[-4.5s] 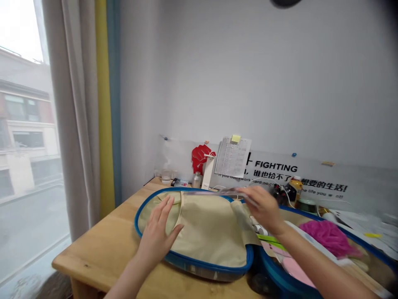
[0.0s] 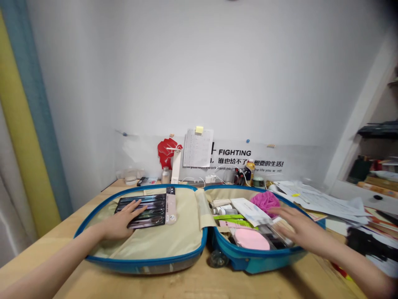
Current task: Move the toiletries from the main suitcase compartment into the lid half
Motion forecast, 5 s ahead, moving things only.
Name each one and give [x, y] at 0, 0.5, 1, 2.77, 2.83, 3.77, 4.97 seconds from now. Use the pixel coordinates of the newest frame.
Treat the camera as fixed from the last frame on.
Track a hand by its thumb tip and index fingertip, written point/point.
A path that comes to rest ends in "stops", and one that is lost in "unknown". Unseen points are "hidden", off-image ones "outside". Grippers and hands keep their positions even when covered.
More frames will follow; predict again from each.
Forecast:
white wipes packet: [250, 210] [245, 208] [222, 172] [114, 229] stops
magenta bath pouf: [266, 203] [266, 203] [266, 203] [260, 191] [255, 182] [115, 204] [111, 204]
flat pink sponge pad: [251, 239] [251, 239] [251, 239] [251, 239] [251, 239] [251, 239] [242, 217]
left hand: [129, 228]/[146, 207] [118, 257]/[128, 241] [124, 262]/[131, 257] [123, 259]/[129, 254] [123, 259]/[129, 254] [120, 256]/[126, 252] [116, 256]/[121, 252]
right hand: [281, 224]/[269, 217] [262, 214]/[249, 208] [234, 173]/[231, 179] [255, 186]/[250, 171] [250, 179]/[251, 166] [132, 205]/[132, 183] [242, 215]/[236, 215]

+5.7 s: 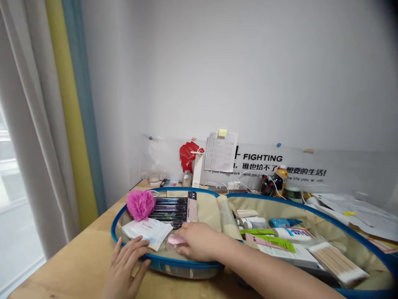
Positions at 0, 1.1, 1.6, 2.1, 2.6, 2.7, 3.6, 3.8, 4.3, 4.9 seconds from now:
flat pink sponge pad: [176, 239] [184, 235] [184, 235] hidden hidden hidden hidden hidden hidden hidden
pack of cotton swabs: [336, 263] [322, 257] [287, 210] [178, 233] [172, 245] [178, 243] stops
green and pink sachet: [271, 242] [271, 242] [271, 242] [271, 242] [271, 242] [271, 242] [267, 241] [266, 239] [254, 208] [165, 215]
left hand: [145, 257]/[149, 253] [144, 257]/[148, 252] [145, 256]/[149, 252] [145, 256]/[149, 252] [145, 258]/[149, 253] [144, 258]/[148, 253] [144, 257]/[148, 252] [145, 257]/[150, 248] [144, 258]/[151, 245] [144, 257]/[152, 244]
right hand: [179, 252]/[178, 238] [316, 255]/[304, 240] [287, 217]/[280, 201] [183, 247]/[180, 227] [169, 249]/[170, 236] [185, 226]/[185, 220] [279, 247]/[276, 243] [277, 245]/[281, 245] [261, 214]/[257, 213] [170, 222]/[172, 215]

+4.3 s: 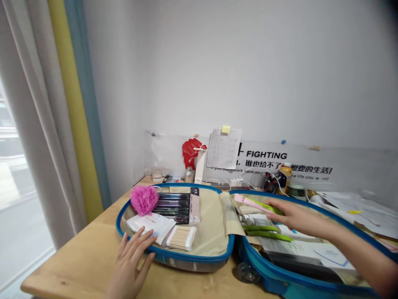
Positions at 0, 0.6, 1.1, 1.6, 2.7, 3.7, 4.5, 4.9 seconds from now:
green and pink sachet: [259, 205] [169, 210] [173, 220] stops
green and pink sachet: [261, 228] [261, 228] [261, 228] [258, 228] [232, 191] [170, 215] stops
green and pink sachet: [269, 236] [269, 236] [269, 236] [269, 236] [269, 236] [269, 236] [264, 232] [246, 194]
right hand: [265, 211]/[260, 210] [173, 217]/[175, 210] [221, 196]/[218, 195] [267, 229]/[265, 227] [243, 193]/[237, 194] [209, 191]/[211, 188] [279, 240]/[274, 238] [253, 197]/[248, 198]

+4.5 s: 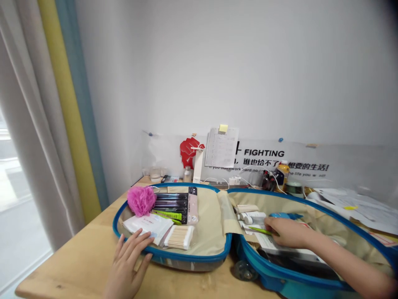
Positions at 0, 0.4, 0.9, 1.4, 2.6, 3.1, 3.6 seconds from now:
green and pink sachet: [260, 230] [242, 192] [167, 207] [171, 212] stops
small cream tube: [248, 208] [248, 208] [248, 208] hidden [246, 191] [198, 214] [197, 220]
right hand: [276, 237]/[271, 235] [250, 195]/[245, 197] [171, 210]/[173, 204] [196, 189]/[197, 186] [245, 197]/[245, 193] [199, 218]/[202, 212] [217, 192]/[217, 189]

